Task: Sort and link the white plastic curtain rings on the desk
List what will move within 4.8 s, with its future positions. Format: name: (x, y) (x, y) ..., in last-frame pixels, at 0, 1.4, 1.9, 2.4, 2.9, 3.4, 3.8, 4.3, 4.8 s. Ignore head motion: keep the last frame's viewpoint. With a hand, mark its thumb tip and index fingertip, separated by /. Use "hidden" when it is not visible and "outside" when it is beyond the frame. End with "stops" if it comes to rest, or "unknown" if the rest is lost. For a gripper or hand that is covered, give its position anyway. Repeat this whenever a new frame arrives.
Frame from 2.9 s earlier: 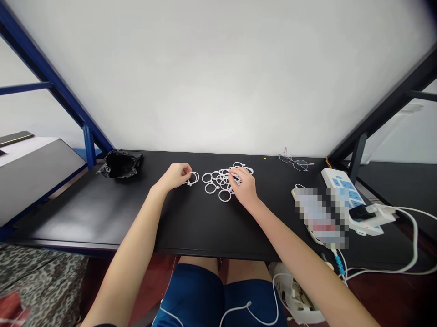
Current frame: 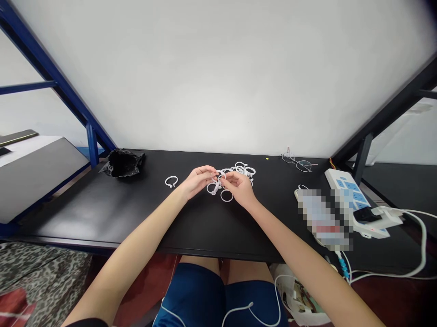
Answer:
white plastic curtain ring: (216, 184) (194, 192) hidden hidden hidden hidden (195, 194) (195, 194) (198, 190)
white plastic curtain ring: (219, 181) (228, 180) (227, 175) (224, 178) (224, 177) (224, 178) (224, 177) hidden hidden
left hand: (215, 173)/(215, 172) (194, 187)/(200, 186) (223, 180)/(223, 179) (225, 184)/(224, 179) (223, 182)/(222, 179) (223, 182)/(222, 178) (219, 178)/(219, 174) (194, 183)/(198, 181) (200, 185)/(198, 187)
right hand: (221, 180)/(222, 180) (225, 178)/(228, 176) (225, 178)/(227, 178) (225, 174)/(225, 177) (225, 176)/(225, 175) (225, 177)/(224, 174) (223, 181)/(226, 179) (226, 181)/(228, 178) (229, 176)/(230, 176)

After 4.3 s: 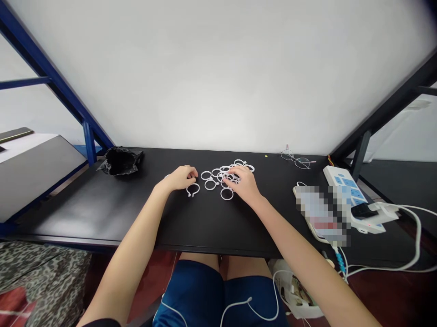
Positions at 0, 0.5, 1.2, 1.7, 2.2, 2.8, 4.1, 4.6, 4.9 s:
white plastic curtain ring: (170, 179) (170, 179) (170, 179) (170, 179) (170, 179) (170, 179) (212, 172) stops
white plastic curtain ring: (193, 190) (197, 188) (215, 175) (215, 178) (213, 179) hidden hidden hidden hidden
left hand: (193, 180)/(197, 179) (199, 183)/(197, 185) (212, 171)/(214, 170) (214, 172)/(217, 178) (209, 171)/(214, 180) (205, 165)/(212, 163) (211, 170)/(211, 166) (220, 175)/(219, 174) (221, 178)/(224, 175)
right hand: (225, 179)/(227, 175) (228, 173)/(229, 173) (222, 179)/(219, 176) (217, 183)/(216, 182) (215, 185)/(214, 187) (226, 174)/(227, 175) (223, 178)/(226, 171) stops

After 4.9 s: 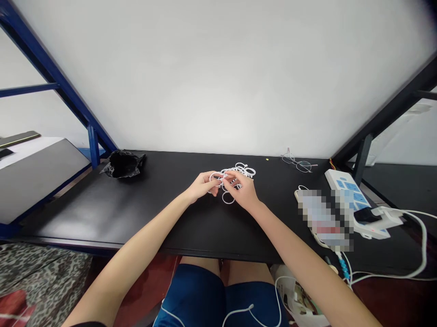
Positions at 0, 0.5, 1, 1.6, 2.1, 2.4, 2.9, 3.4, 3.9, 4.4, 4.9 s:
white plastic curtain ring: (216, 176) (215, 178) (216, 176) (216, 175) (216, 175) (215, 176) (211, 173) (205, 175) stops
left hand: (222, 181)/(225, 178) (220, 175)/(218, 182) (224, 180)/(224, 172) (224, 182)/(224, 173) (224, 181)/(222, 175) (223, 181)/(221, 176) (220, 179)/(217, 171) (213, 180)/(207, 174) (201, 179)/(206, 174) (198, 175)/(197, 177) (215, 195)/(211, 194)
right hand: (226, 181)/(224, 174) (220, 188)/(218, 179) (225, 181)/(222, 181) (224, 180)/(224, 179) (223, 181)/(225, 180) (222, 181)/(224, 181) (229, 174)/(231, 174) (245, 172)/(244, 169) (233, 176)/(236, 176) (224, 187)/(226, 192) (224, 184)/(225, 188)

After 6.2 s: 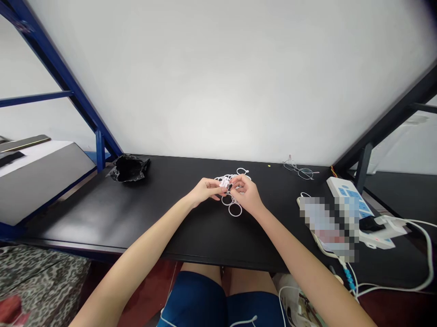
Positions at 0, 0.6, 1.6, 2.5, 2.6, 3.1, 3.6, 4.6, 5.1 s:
bunch of linked white curtain rings: (225, 183) (224, 187) (222, 188) (227, 207) (230, 212) (213, 177) (179, 178) stops
left hand: (228, 190)/(228, 190) (228, 190)/(229, 190) (226, 193)/(229, 193) (224, 207)/(222, 225) (223, 212)/(218, 230) (211, 178)/(211, 190) (183, 179)/(180, 180) (219, 187)/(220, 190) (220, 193)/(219, 195)
right hand: (232, 190)/(230, 184) (226, 190)/(222, 184) (228, 189)/(222, 188) (236, 209)/(235, 223) (239, 209)/(239, 228) (238, 173)/(230, 175) (250, 170)/(248, 172) (244, 174)/(243, 177) (238, 177)/(238, 182)

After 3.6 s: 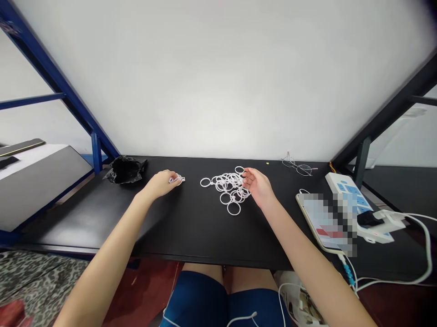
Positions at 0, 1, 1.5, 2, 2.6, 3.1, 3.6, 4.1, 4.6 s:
bunch of linked white curtain rings: hidden hidden (217, 184) (205, 171) (207, 173) (217, 181) (216, 184) (220, 189) (219, 192)
left hand: (180, 179)/(178, 181) (217, 187)/(218, 189) (219, 192)/(218, 194) (206, 171)/(206, 174) (207, 171)/(210, 177) (216, 179)/(217, 189) (217, 181)/(219, 189) (218, 184)/(221, 193) (219, 184)/(221, 195)
right hand: (248, 169)/(246, 170) (241, 172)/(240, 175) (235, 176)/(236, 180) (220, 187)/(214, 185) (216, 189)/(214, 189) (224, 185)/(224, 182) (219, 194)/(218, 191) (222, 187)/(224, 182) (223, 189)/(222, 191)

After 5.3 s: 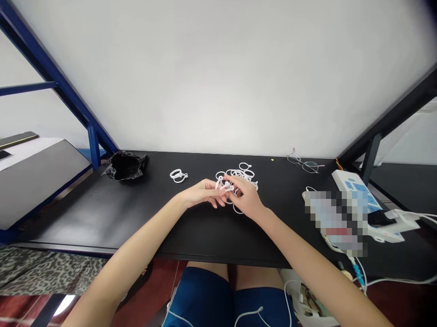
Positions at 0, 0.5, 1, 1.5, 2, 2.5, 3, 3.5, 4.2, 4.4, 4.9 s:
bunch of linked white curtain rings: (224, 186) (223, 191) (221, 207) (218, 203) (220, 188) (219, 196) (219, 224) (222, 239) (192, 167) (195, 174) (193, 175)
left hand: (225, 192)/(227, 197) (222, 197)/(225, 202) (217, 206)/(215, 216) (217, 196)/(218, 209) (222, 183)/(223, 192) (220, 190)/(216, 201) (212, 220)/(207, 233) (209, 234)/(200, 244) (197, 166)/(194, 176) (197, 170)/(195, 177) (223, 186)/(223, 183)
right hand: (228, 191)/(221, 177) (224, 195)/(223, 193) (225, 207)/(222, 212) (224, 195)/(225, 205) (223, 195)/(223, 183) (223, 199)/(221, 202) (225, 227)/(221, 242) (241, 236)/(238, 255) (240, 171)/(237, 173) (239, 171)/(237, 174) (250, 165)/(248, 170)

